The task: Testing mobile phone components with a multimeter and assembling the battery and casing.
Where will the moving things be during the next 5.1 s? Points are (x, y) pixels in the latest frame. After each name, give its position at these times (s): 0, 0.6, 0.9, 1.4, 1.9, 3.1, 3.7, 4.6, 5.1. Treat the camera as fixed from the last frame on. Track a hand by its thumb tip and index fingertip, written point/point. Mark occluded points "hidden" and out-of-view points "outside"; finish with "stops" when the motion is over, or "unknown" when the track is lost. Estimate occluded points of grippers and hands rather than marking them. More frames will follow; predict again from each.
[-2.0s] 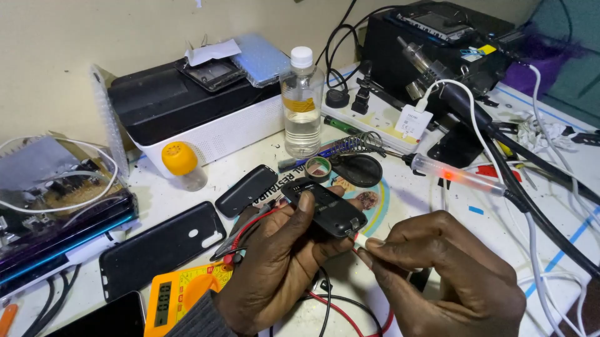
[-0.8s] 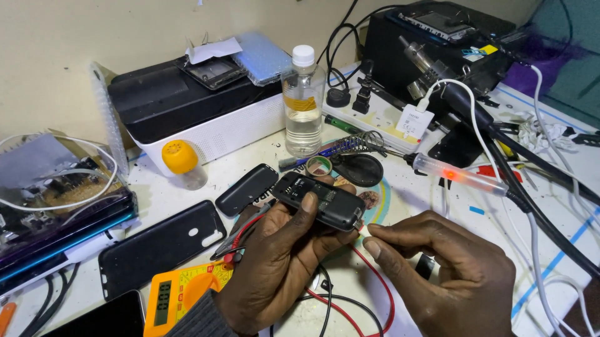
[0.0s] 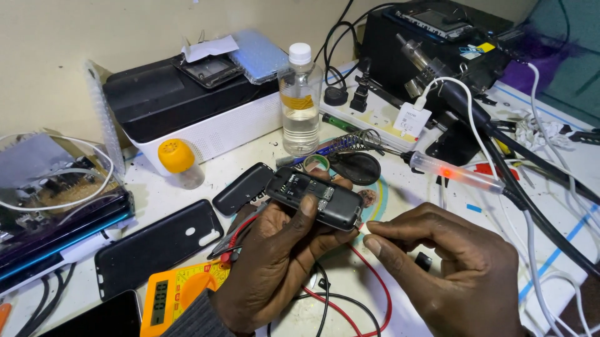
small black mobile phone: (315, 198) (317, 202) (315, 203) (317, 205) (317, 206) (321, 210) (350, 208) (325, 216) (347, 211)
white charging cable: (365, 229) (368, 234) (367, 231) (367, 236) (367, 236) (368, 238) (398, 229) hidden hidden
multimeter probe with red lead: (224, 244) (224, 244) (224, 244) (224, 244) (224, 244) (224, 244) (224, 244) (325, 209) (395, 204)
left hand: (313, 197)/(325, 169) (318, 202)/(335, 181) (319, 203)/(332, 179) (326, 206)/(343, 181) (327, 208)/(345, 181) (332, 212)/(346, 192) (284, 185)/(299, 180) (262, 222)/(257, 206) (236, 227)/(259, 221)
right hand: (368, 240)/(369, 229) (375, 244)/(373, 233) (374, 239)/(373, 230) (369, 246)/(370, 236) (371, 248)/(370, 235) (366, 244)/(363, 234) (389, 234)/(390, 226) (334, 216)/(324, 204) (378, 205)/(366, 192)

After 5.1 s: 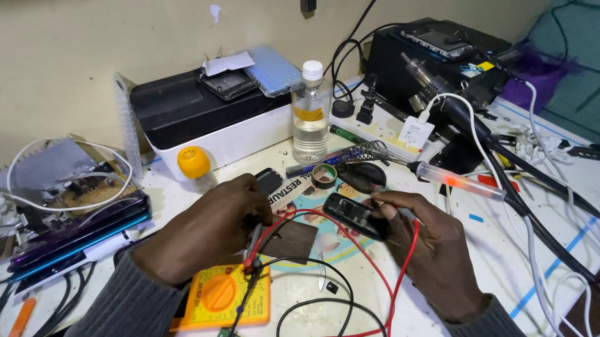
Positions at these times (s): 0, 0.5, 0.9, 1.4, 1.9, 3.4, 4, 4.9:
multimeter probe with red lead: (401, 211) (386, 207) (387, 216) (403, 209) (409, 213) (391, 216) (391, 217) (398, 219)
multimeter probe with black lead: (254, 239) (226, 148) (299, 191) (316, 225) (312, 223) (329, 235) (329, 233) (325, 229)
left hand: (249, 231)/(271, 225) (215, 161)/(224, 127) (319, 190)/(334, 187) (333, 221)/(340, 212) (326, 220)/(334, 210) (334, 241)/(337, 209) (333, 238)/(339, 208) (335, 227)/(340, 208)
right hand: (386, 211)/(373, 199) (363, 237)/(365, 203) (356, 246)/(366, 213) (392, 208)/(387, 185) (391, 205)/(378, 207) (376, 210)/(363, 209) (377, 211)/(363, 210) (383, 212)/(367, 211)

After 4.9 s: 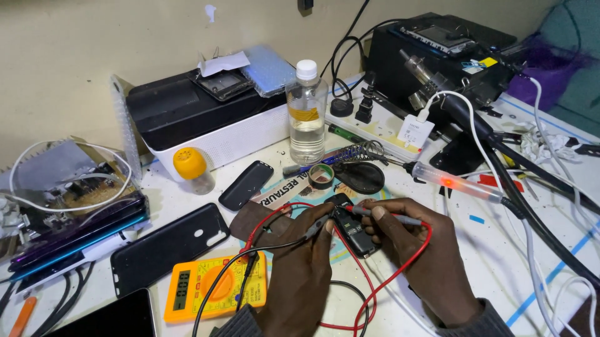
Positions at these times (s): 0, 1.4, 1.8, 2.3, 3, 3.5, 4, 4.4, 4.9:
multimeter probe with red lead: (388, 216) (382, 218) (384, 218) (384, 216) (384, 215) (383, 215) (384, 217) (386, 218) (378, 207)
multimeter probe with black lead: (317, 227) (314, 217) (315, 233) (314, 230) (322, 238) (322, 242) (321, 243) (322, 243) (318, 262)
left hand: (326, 224)/(333, 206) (325, 212)/(337, 195) (334, 221)/(339, 210) (325, 226)/(319, 204) (333, 231)/(330, 206) (333, 234)/(330, 208) (335, 233)/(330, 206) (335, 237)/(331, 208) (317, 257)/(347, 220)
right hand: (376, 209)/(361, 209) (364, 216)/(357, 209) (369, 212)/(360, 207) (371, 211)/(358, 206) (370, 211)/(358, 206) (370, 210)/(359, 206) (371, 212)/(359, 207) (374, 212)/(362, 209) (353, 257)/(357, 216)

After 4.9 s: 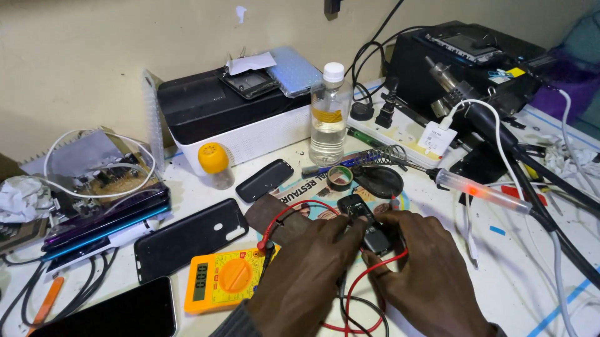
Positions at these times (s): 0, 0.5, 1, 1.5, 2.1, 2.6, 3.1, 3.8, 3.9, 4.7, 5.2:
small black mobile phone: (367, 225) (362, 228) (330, 198) (300, 169) (344, 202) (356, 214) (359, 216) (336, 206) (332, 202) (321, 197) (321, 201)
white charging cable: (381, 275) (381, 275) (367, 246) (374, 226) (376, 223) (372, 230) (375, 233) (374, 236) (374, 237) (373, 244) (368, 241)
multimeter probe with red lead: (396, 211) (422, 217) (407, 245) (409, 225) (419, 217) (422, 224) (420, 223) (424, 221) (423, 223) (417, 235) (407, 235)
multimeter probe with black lead: (338, 260) (332, 279) (332, 279) (332, 279) (332, 279) (332, 279) (332, 279) (332, 279) (332, 279) hidden hidden
left hand: (333, 256)/(365, 222) (349, 219)/(334, 200) (353, 204)/(355, 198) (312, 161)/(305, 158) (344, 183)/(348, 185) (357, 188)/(363, 196) (363, 192)/(368, 201) (350, 188)/(327, 176) (344, 187)/(307, 169) (350, 201)/(280, 155) (351, 205)/(285, 158)
right hand: (368, 259)/(375, 218) (376, 238)/(389, 209) (359, 245)/(370, 239) (368, 232)/(378, 227) (376, 235)/(382, 211) (385, 254)/(378, 219) (384, 251)/(381, 222) (405, 268)/(381, 225) (411, 273)/(380, 226) (402, 298)/(379, 238) (362, 254)/(369, 252)

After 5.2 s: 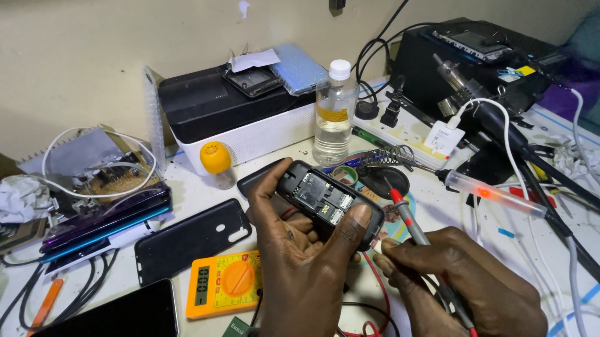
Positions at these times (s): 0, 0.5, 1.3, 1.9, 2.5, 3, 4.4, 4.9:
small black mobile phone: (329, 204) (371, 222) (373, 231) stops
white charging cable: (379, 246) (396, 266) (419, 291) stops
multimeter probe with red lead: (420, 242) (423, 220) (439, 226) (432, 223) stops
multimeter probe with black lead: hidden hidden (350, 236) (322, 201) (331, 210) (339, 216) stops
left hand: (362, 209)/(291, 159) (346, 210)/(338, 166) (361, 239)/(357, 204) (343, 202)/(316, 238) (345, 205)/(352, 210) (344, 215)/(355, 212) (345, 214)/(354, 210) (338, 215)/(352, 213)
right hand: (372, 260)/(380, 259) (386, 262)/(398, 230) (413, 220)/(406, 219) (409, 222)/(405, 225) (403, 229)/(396, 227) stops

